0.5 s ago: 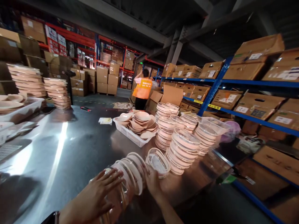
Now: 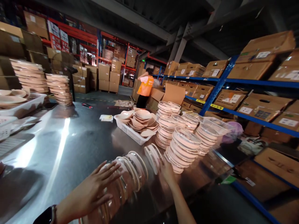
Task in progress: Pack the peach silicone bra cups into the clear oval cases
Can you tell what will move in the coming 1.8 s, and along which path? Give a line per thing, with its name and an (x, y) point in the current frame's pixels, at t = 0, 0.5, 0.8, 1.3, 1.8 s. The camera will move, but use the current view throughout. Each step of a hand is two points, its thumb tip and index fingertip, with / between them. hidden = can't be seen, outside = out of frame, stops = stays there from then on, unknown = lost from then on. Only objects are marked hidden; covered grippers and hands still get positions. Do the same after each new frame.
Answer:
stack of filled clear oval cases: (117, 187) (108, 187) (110, 186) (109, 182) (103, 188)
filled clear oval case: (154, 158) (141, 156) (142, 154) (140, 159) (138, 165)
left hand: (112, 192)/(123, 171) outside/(92, 220) (81, 213)/(90, 202) (79, 193)/(79, 198) (73, 194)/(71, 204)
right hand: (158, 159)/(154, 155) (142, 156)/(141, 152) (140, 156)/(144, 154) (136, 164)/(140, 162) (129, 172)/(133, 170)

